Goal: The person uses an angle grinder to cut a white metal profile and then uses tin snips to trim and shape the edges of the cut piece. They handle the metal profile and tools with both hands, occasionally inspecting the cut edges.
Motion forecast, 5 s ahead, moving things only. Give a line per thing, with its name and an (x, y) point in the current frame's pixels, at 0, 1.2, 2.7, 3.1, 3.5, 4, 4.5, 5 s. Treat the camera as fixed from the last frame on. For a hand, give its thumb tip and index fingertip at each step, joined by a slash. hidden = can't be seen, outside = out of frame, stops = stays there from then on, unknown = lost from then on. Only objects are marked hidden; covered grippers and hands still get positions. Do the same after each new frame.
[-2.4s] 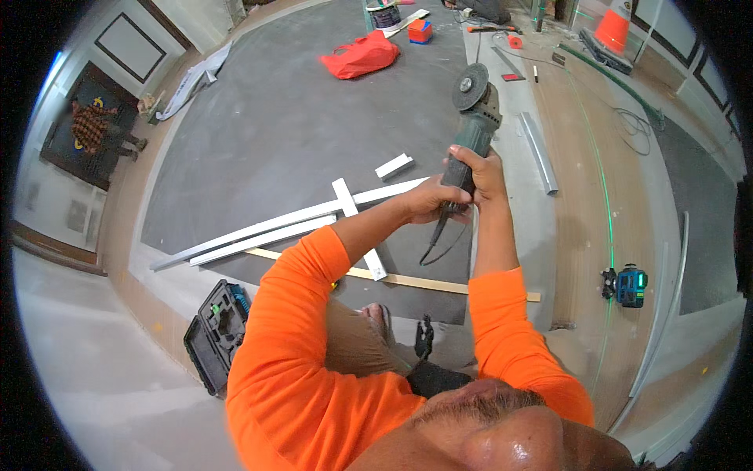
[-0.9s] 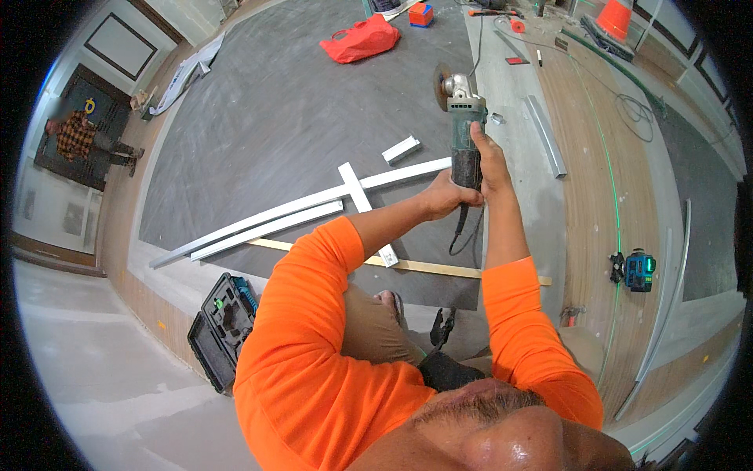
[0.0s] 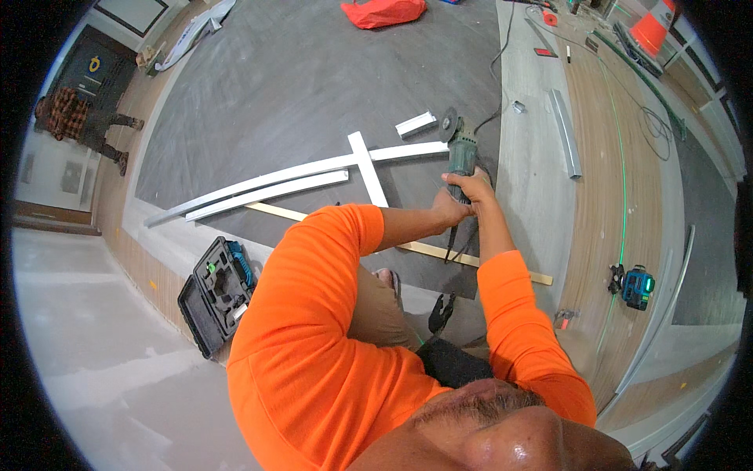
angle grinder: (461, 155) (511, 158) (537, 157) stops
short white metal profile: (372, 183) (372, 183) (185, 245) (144, 149) (140, 99) (233, 23) (215, 55) outside
left hand: (478, 209)/(467, 198) (481, 213)/(476, 181) (187, 305)/(173, 281) (141, 210)/(138, 200) (133, 139)/(126, 149) (217, 37)/(208, 47) (204, 57)/(193, 66) outside
right hand: (446, 175)/(463, 170) (494, 173)/(508, 175) (535, 378)/(551, 369) (547, 295)/(556, 299) outside/(500, 2) outside outside outside

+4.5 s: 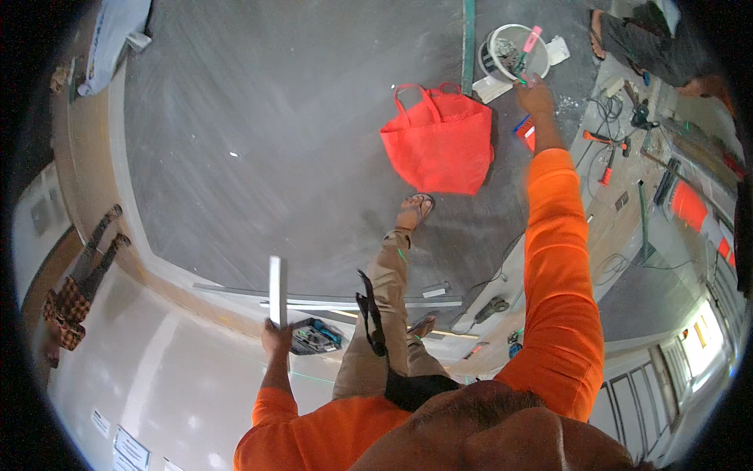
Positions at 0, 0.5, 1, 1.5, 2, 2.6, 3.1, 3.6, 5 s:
short white metal profile: (278, 297) (279, 228) (421, 307) (475, 452) (480, 459) outside outside outside outside
teal and pink tin snips: (522, 59) (536, 61) (508, 306) (498, 461) (489, 464) (465, 458) (443, 466) outside outside
left hand: (291, 327)/(274, 322) (325, 238)/(316, 238) (458, 341)/(454, 284) (480, 444)/(484, 426) (470, 456)/(479, 439) (426, 467)/(431, 457) outside outside outside
right hand: (515, 80)/(528, 73) (557, 83)/(557, 79) (552, 310)/(540, 316) (504, 447)/(490, 428) (483, 459)/(460, 444) (450, 447)/(453, 440) (442, 454)/(442, 449) (439, 468)/(440, 463) outside

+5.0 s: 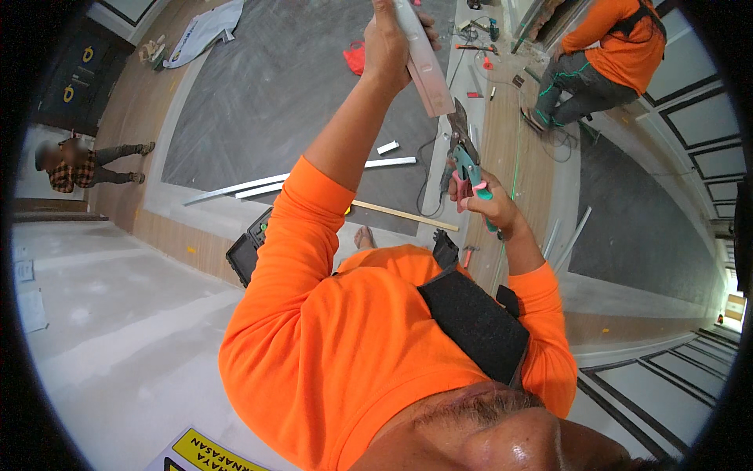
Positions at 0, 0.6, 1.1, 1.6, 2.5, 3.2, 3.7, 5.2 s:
short white metal profile: (412, 33) (413, 37) (389, 34) (383, 40) (374, 48) (376, 50) (368, 54) (348, 55)
teal and pink tin snips: (467, 165) (460, 170) (451, 173) (452, 177) (452, 173) (450, 176) (447, 178) (444, 179)
left hand: outside/(416, 11) (381, 1)/(420, 22) (361, 20)/(406, 30) (358, 30)/(403, 42) (356, 38)/(395, 50) (357, 42)/(397, 53) (351, 50)/(390, 58) (333, 44)/(365, 44)
right hand: (467, 204)/(451, 170) (465, 214)/(444, 181) (450, 209)/(444, 184) (453, 211)/(447, 183) (453, 206)/(450, 176) (450, 208)/(446, 181) (447, 207)/(443, 178) (450, 218)/(443, 185)

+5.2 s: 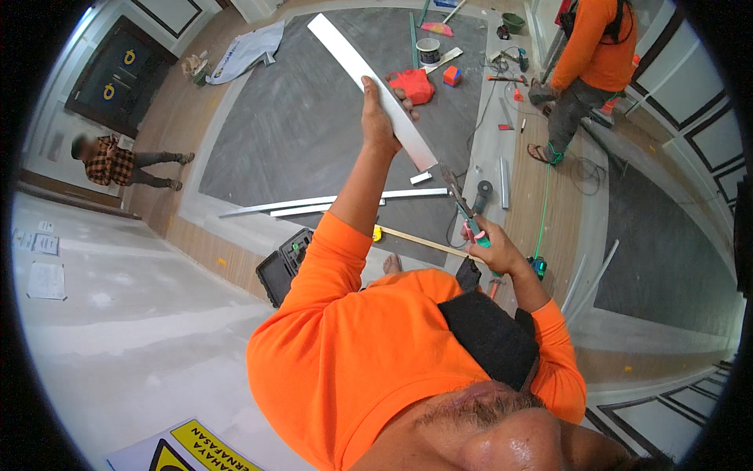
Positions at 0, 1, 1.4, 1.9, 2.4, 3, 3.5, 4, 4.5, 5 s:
short white metal profile: (375, 89) (387, 88) (387, 91) (386, 97) (385, 100) (383, 94) (361, 97) (375, 95) (373, 93) (379, 87)
left hand: (361, 79)/(391, 79) (372, 82)/(403, 79) (373, 85)/(403, 83) (376, 95)/(404, 90) (372, 96)/(409, 105) (389, 92)/(394, 95) (353, 84)/(374, 81) (368, 85)/(392, 86) (366, 86)/(396, 85) (376, 87)/(398, 82)
right hand: (469, 248)/(464, 216) (469, 245)/(466, 208) (467, 243)/(464, 221) (460, 249)/(456, 226) (458, 245)/(458, 231) (459, 235)/(466, 200) (467, 250)/(461, 209) (467, 244)/(462, 201) (461, 243)/(456, 218) (458, 241)/(452, 208)

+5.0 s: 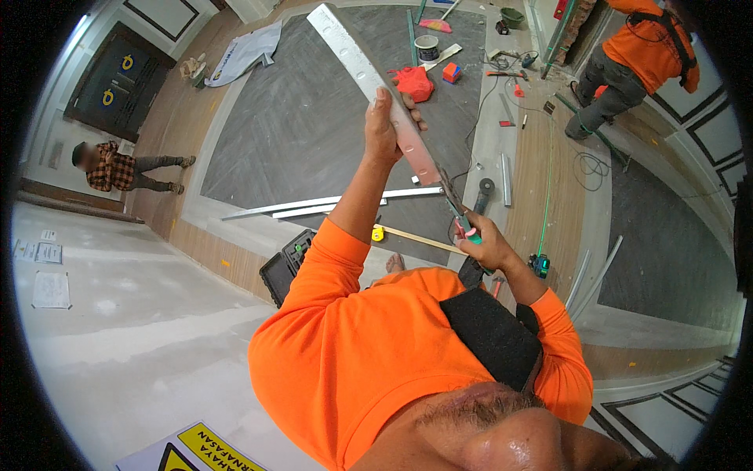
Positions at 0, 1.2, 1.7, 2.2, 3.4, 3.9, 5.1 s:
short white metal profile: (378, 91) (366, 103) (374, 100) (375, 101) (375, 85) (437, 171) (380, 88)
teal and pink tin snips: (458, 208) (460, 212) (461, 211) (461, 213) (480, 226) (484, 179) (468, 214)
left hand: (375, 91)/(397, 84) (351, 89)/(374, 83) (363, 89)/(385, 82) (367, 93)/(387, 82) (406, 108)/(394, 93) (425, 159)/(446, 151) (380, 85)/(401, 83)
right hand: (460, 243)/(455, 210) (469, 251)/(459, 211) (467, 247)/(462, 201) (467, 248)/(461, 205) (475, 243)/(475, 213) (501, 191)/(472, 188) (469, 251)/(466, 215)

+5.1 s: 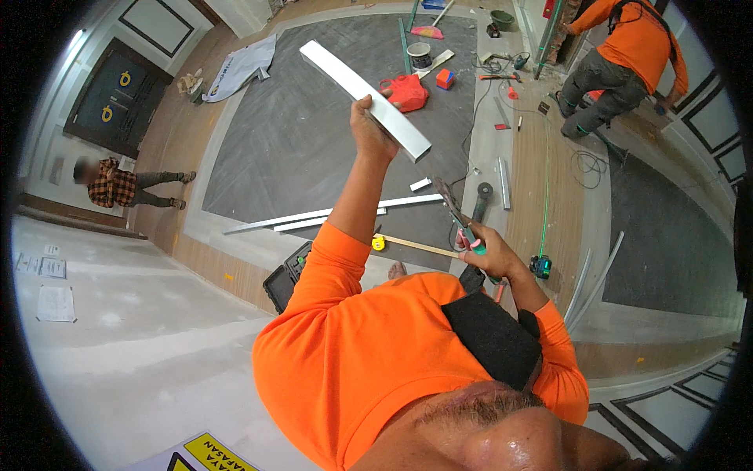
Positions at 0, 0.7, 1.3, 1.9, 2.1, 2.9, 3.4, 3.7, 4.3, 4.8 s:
short white metal profile: (366, 99) (367, 98) (366, 100) (357, 103) (356, 103) (352, 106) (340, 111) (335, 108) (345, 112) (347, 111)
teal and pink tin snips: (460, 219) (453, 211) (453, 211) (447, 217) (447, 216) (444, 213) (445, 208) (450, 215) stops
left hand: (365, 96)/(386, 93) (357, 99)/(391, 107) (358, 103)/(389, 108) (348, 110)/(384, 113) (351, 112)/(385, 117) (348, 116)/(384, 113) (351, 102)/(344, 103) (331, 104)/(340, 91) (338, 107)/(351, 91) (343, 109)/(354, 90)
right hand: (462, 256)/(458, 220) (456, 249)/(456, 237) (455, 248)/(450, 212) (453, 252)/(446, 218) (452, 251)/(445, 216) (450, 246)/(445, 208) (458, 242)/(460, 198) (460, 257)/(449, 214) (458, 253)/(447, 209) (456, 250)/(446, 210)

